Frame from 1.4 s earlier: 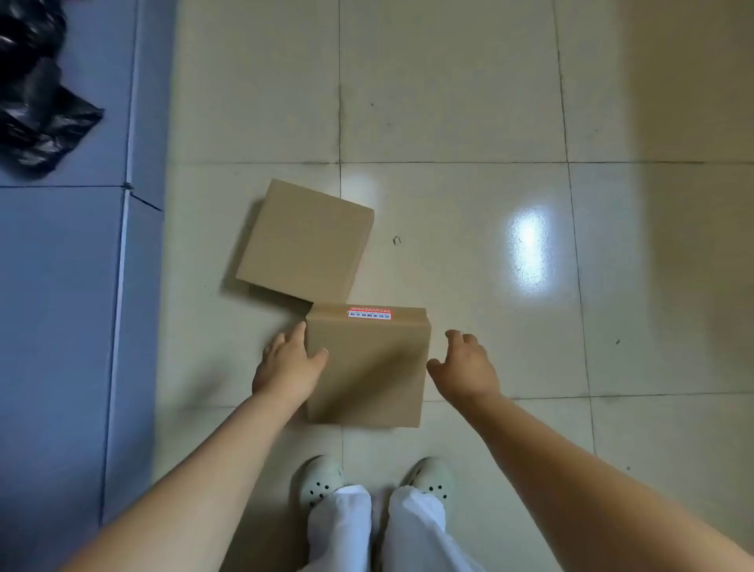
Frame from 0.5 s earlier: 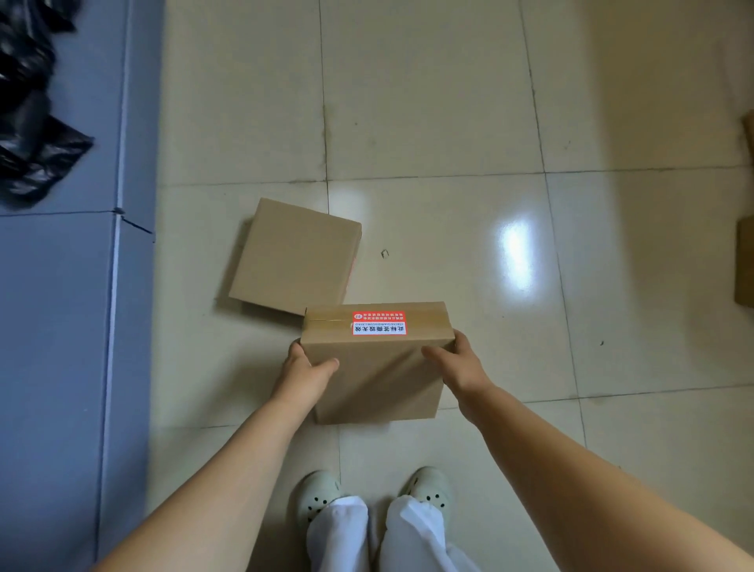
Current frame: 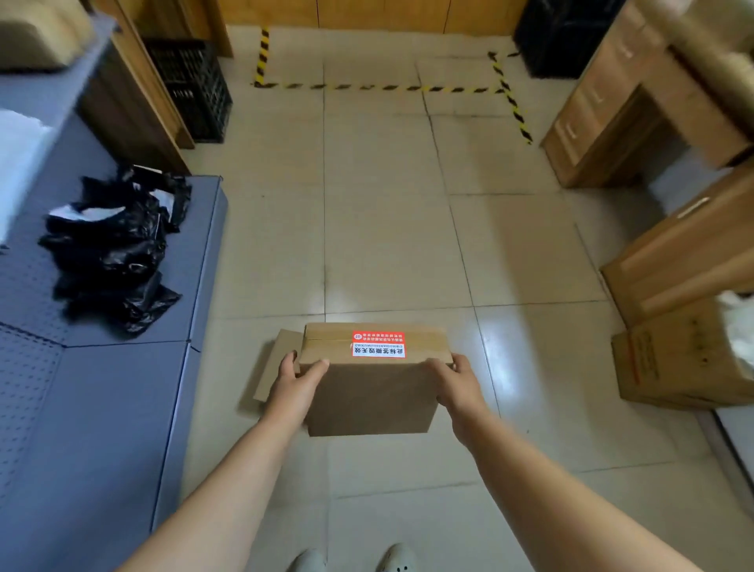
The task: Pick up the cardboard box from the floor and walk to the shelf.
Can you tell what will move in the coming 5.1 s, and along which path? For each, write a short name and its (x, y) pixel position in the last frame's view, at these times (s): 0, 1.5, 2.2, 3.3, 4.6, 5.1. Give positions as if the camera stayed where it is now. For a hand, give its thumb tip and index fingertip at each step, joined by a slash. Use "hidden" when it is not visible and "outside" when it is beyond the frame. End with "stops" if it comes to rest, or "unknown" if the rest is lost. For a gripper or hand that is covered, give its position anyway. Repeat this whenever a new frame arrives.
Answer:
cardboard box labeled 菏泽: (373, 377) hidden hidden hidden outside outside

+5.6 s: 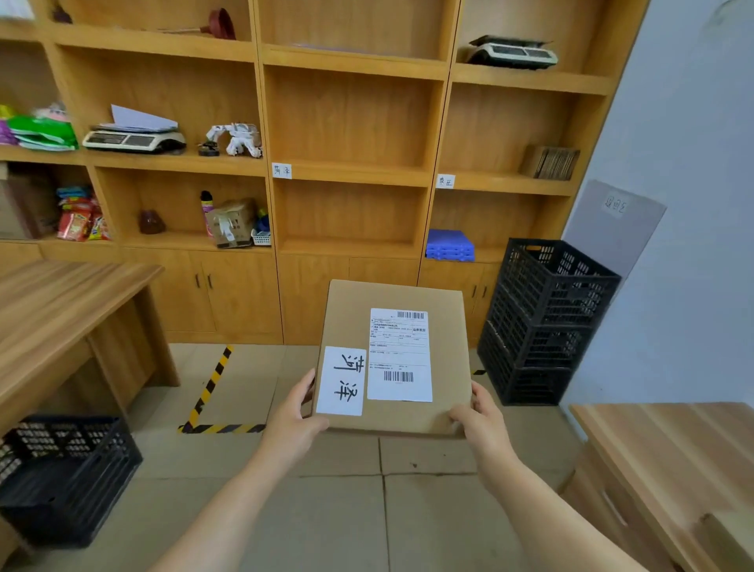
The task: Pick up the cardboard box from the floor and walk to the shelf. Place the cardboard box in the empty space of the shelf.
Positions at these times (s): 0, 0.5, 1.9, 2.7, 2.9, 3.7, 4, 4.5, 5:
cardboard box labeled 菏泽: (392, 357) (375, 284) (305, 229) (294, 213) (299, 200) (309, 148) (304, 137) (303, 143) (300, 155)
left hand: (326, 420)/(313, 366) (329, 302)/(318, 274) (277, 231)/(271, 217) (268, 210)/(262, 199) (276, 197)/(271, 184) (284, 155)/(276, 142) (277, 149)/(271, 134) (277, 147)/(279, 137) (278, 152)/(280, 139)
right hand: (452, 415)/(452, 383) (406, 305)/(412, 289) (327, 234)/(327, 227) (311, 217)/(315, 210) (316, 205)/(318, 196) (321, 162)/(323, 150) (314, 150)/(315, 138) (314, 148)/(317, 138) (313, 144)/(317, 142)

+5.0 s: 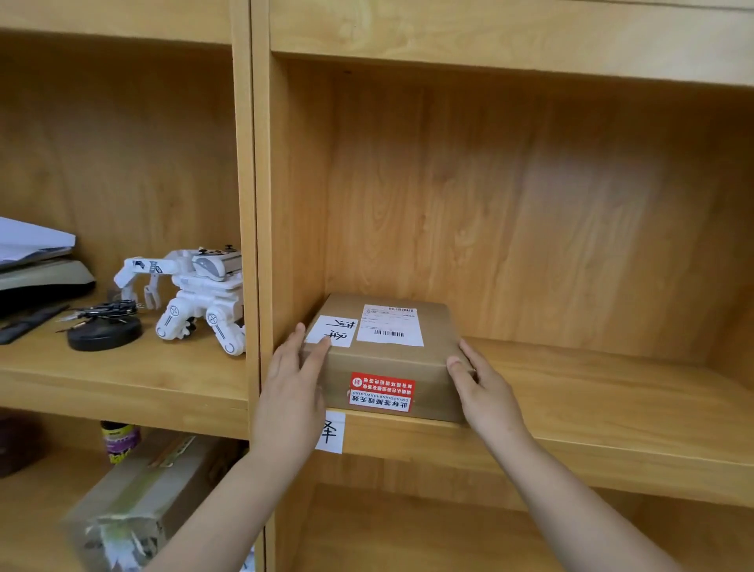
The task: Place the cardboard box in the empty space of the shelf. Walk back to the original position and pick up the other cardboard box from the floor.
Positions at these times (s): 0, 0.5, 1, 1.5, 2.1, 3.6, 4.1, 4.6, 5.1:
cardboard box labeled 菏泽: (385, 354) (374, 345) (370, 344) (375, 342) (375, 342) (375, 342) hidden hidden hidden
left hand: (312, 384)/(324, 334) (306, 384)/(318, 322) (328, 398)/(334, 342) (364, 454)/(368, 411) outside/(351, 559) unknown
right hand: (452, 357)/(457, 336) (434, 344)/(438, 330) (439, 357)/(451, 324) (438, 425)/(427, 382) outside/(462, 542) unknown

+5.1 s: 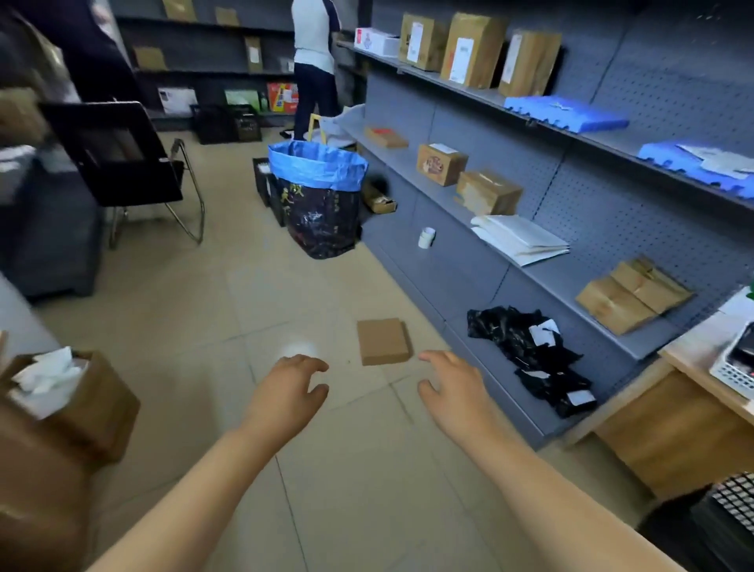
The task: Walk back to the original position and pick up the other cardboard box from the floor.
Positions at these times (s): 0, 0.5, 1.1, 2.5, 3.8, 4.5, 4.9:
left hand: (323, 378)/(326, 359) (304, 292)/(304, 280) (223, 207)/(227, 200) (315, 147)/(320, 146) (380, 226)/(386, 230) (363, 305)/(364, 308) (358, 322)/(357, 324)
right hand: (425, 377)/(418, 350) (386, 286)/(379, 270) (298, 219)/(298, 210) (345, 170)/(349, 170) (392, 250)/(395, 254) (393, 316)/(397, 320) (389, 333)/(402, 332)

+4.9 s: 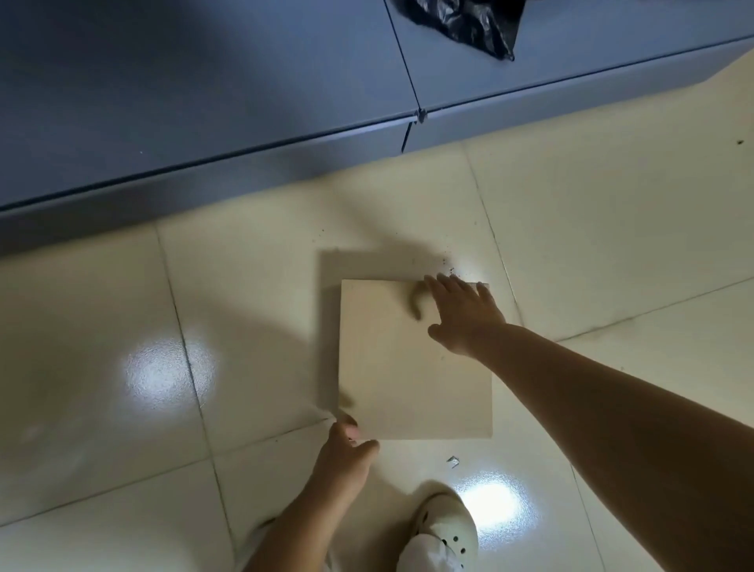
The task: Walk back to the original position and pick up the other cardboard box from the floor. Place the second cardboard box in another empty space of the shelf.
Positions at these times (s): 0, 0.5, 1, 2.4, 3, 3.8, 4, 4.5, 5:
cardboard box labeled 枣庄: (413, 360) (389, 356) (392, 359) hidden hidden hidden hidden hidden hidden
left hand: (374, 442)/(359, 432) (349, 409)/(306, 369) (358, 403)/(316, 352) unknown
right hand: (437, 324)/(428, 272) (433, 334)/(451, 306) (451, 343)/(464, 337) unknown

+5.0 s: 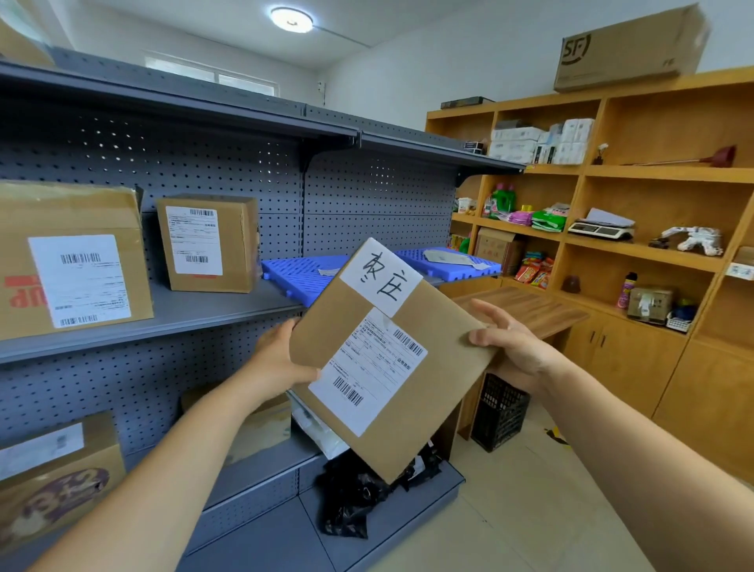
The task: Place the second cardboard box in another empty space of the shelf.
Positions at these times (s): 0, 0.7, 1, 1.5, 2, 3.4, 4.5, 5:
cardboard box labeled 枣庄: (392, 359) (451, 358) (528, 361) (669, 361) outside outside outside outside
left hand: (323, 372)/(304, 323) (387, 376)/(356, 317) (469, 378)/(437, 324) (599, 385)/(559, 343) (742, 437)/(684, 376) outside outside outside
right hand: (468, 343)/(462, 302) (527, 294)/(524, 267) (617, 300)/(621, 282) (739, 423)/outside outside unknown

